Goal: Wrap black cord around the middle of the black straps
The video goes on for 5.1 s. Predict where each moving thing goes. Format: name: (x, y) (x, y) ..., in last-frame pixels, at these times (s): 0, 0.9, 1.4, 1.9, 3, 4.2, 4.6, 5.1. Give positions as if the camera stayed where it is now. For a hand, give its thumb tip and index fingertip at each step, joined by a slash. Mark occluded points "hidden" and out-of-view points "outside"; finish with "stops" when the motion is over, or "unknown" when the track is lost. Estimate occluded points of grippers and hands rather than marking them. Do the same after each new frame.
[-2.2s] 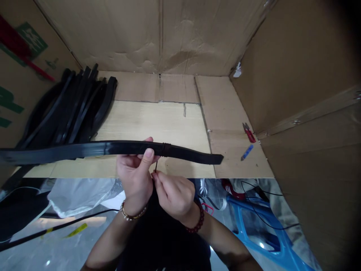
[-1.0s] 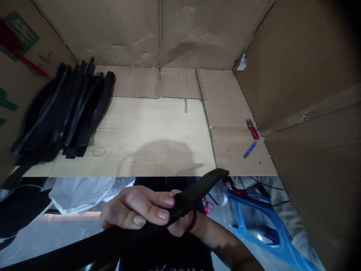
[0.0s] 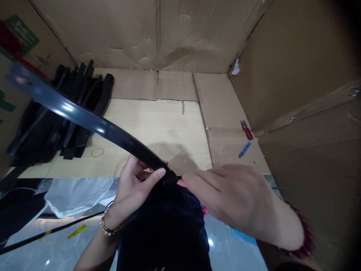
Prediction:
curved black strap: (165, 172) (163, 162) (165, 159) (164, 159) (158, 135) (159, 189) (161, 174) (156, 154)
black cord: (174, 178) (175, 163) (176, 156) (175, 157) (162, 139) hidden (167, 174) (158, 159)
left hand: (164, 169)/(154, 156) (159, 159)/(150, 155) (159, 162)/(158, 151) (167, 163)/(164, 172) (153, 132)/(152, 149) (161, 183)/(148, 195) (156, 164)/(144, 185) (155, 149)/(148, 165)

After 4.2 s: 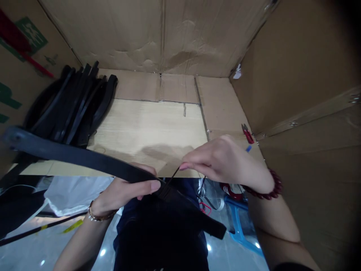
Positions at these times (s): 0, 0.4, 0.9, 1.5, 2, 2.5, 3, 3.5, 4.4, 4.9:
curved black strap: (160, 188) (162, 173) (158, 154) (165, 181) (164, 177) (160, 154) (167, 186) (158, 166) (161, 157) (167, 187)
black cord: hidden (168, 174) (159, 159) (171, 183) (169, 180) (163, 156) (171, 188) (169, 177) (164, 161) (172, 188)
left hand: (162, 183)/(149, 195) (158, 164)/(145, 184) (157, 149)/(150, 165) (167, 174)/(150, 188) (159, 167)/(151, 183) (160, 150)/(154, 166) (166, 177)/(156, 190) (154, 155)/(143, 174) (159, 152)/(152, 168) (168, 179)/(159, 190)

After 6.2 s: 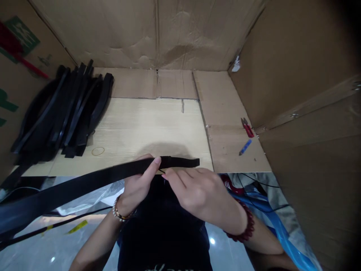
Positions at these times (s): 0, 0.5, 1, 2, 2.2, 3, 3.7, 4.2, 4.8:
curved black strap: (160, 162) (167, 195) (169, 192) (156, 179) (154, 166) (156, 160) (158, 162) (158, 172) (168, 177)
black cord: (164, 165) (173, 192) (176, 191) (162, 179) (161, 168) (162, 161) (161, 163) (163, 171) (176, 180)
left hand: (157, 157)/(152, 173) (160, 190)/(157, 189) (167, 190)/(154, 205) (152, 171)/(149, 177) (149, 158)/(139, 177) (152, 157)/(152, 170) (156, 158)/(152, 173) (156, 176)/(149, 180) (170, 174)/(161, 179)
right hand: (169, 174)/(169, 173) (180, 167)/(180, 174) (184, 172)/(203, 182) (164, 166)/(162, 171) (158, 175)/(155, 177) (160, 178)/(161, 171) (157, 183)/(157, 188) (160, 195)/(160, 195) (198, 189)/(205, 209)

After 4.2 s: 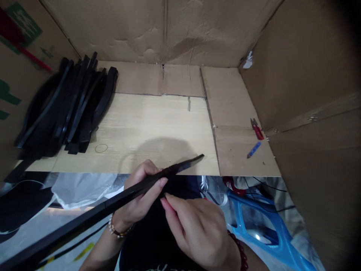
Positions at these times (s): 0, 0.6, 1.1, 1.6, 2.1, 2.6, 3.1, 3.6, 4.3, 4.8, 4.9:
curved black strap: (164, 175) (174, 180) (177, 186) (162, 183) (183, 181) (172, 179) (173, 185) (172, 189) (169, 195) (169, 199) (169, 199)
black cord: (170, 174) (184, 185) (183, 183) (167, 178) (187, 184) (175, 183) (176, 187) (175, 191) (172, 198) (172, 202) (172, 203)
left hand: (162, 179)/(155, 183) (176, 177)/(167, 182) (178, 184)/(172, 187) (163, 173)/(160, 175) (188, 173)/(181, 178) (178, 170)/(173, 173) (181, 181)/(175, 181) (179, 187)/(173, 189) (174, 189)/(169, 196) (173, 193)/(168, 205) (173, 193)/(168, 206)
right hand: (168, 201)/(166, 200) (211, 198)/(216, 218) (192, 163)/(194, 167) (218, 179)/(208, 178) (187, 197)/(188, 177) (172, 192)/(179, 176) (174, 195)/(179, 182) (174, 195)/(178, 188) (172, 198)/(176, 194) (172, 203)/(176, 199) (172, 204)/(176, 200)

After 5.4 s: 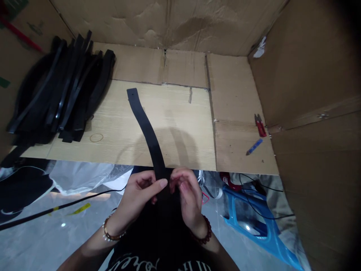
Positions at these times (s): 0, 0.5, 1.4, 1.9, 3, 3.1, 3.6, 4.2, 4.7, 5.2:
curved black strap: (164, 188) (165, 189) (165, 186) (164, 177) (163, 149) (163, 149) (159, 157) (170, 173) (173, 191) (166, 153)
black cord: (167, 191) (168, 191) (168, 188) (168, 183) (172, 151) (172, 150) (168, 160) (180, 178) (194, 179) (171, 158)
left hand: (168, 182)/(160, 190) (171, 184)/(163, 189) (168, 182)/(170, 167) (169, 165)/(169, 158) (165, 144)/(156, 146) (166, 145)/(158, 145) (157, 153)/(151, 151) (171, 167)/(163, 165) (175, 184)/(169, 178) (163, 149)/(155, 148)
right hand: (181, 183)/(174, 179) (168, 182)/(172, 185) (170, 182)/(169, 183) (171, 177)/(170, 178) (169, 161)/(158, 159) (169, 160)/(158, 163) (182, 181)/(177, 178) (191, 161)/(192, 168) (221, 160)/(215, 163) (167, 176)/(166, 172)

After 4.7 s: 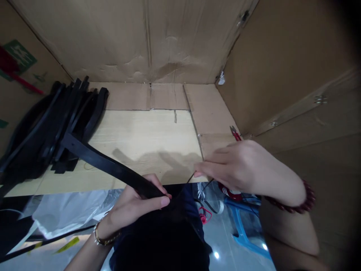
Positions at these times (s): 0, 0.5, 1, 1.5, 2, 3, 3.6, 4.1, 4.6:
curved black strap: (168, 205) (158, 170) (160, 171) (170, 210) (157, 182) (156, 181) (156, 177) (149, 182) (150, 190)
black cord: (183, 190) (164, 175) (164, 174) (178, 206) (165, 183) (167, 181) (169, 177) (159, 187) (161, 198)
left hand: (169, 197)/(163, 193) (155, 167)/(148, 167) (159, 168)/(152, 169) (170, 203)/(163, 196) (151, 179)/(149, 175) (150, 174)/(150, 191) (145, 164)/(158, 174) (141, 164)/(145, 181) (144, 170)/(151, 186)
right hand: (200, 170)/(200, 173) (162, 193)/(162, 190) (163, 197)/(164, 192) (186, 177)/(189, 183) (161, 186)/(154, 184) (161, 192)/(159, 195) (163, 189)/(158, 184) (155, 203)/(154, 196) (179, 221)/(175, 224)

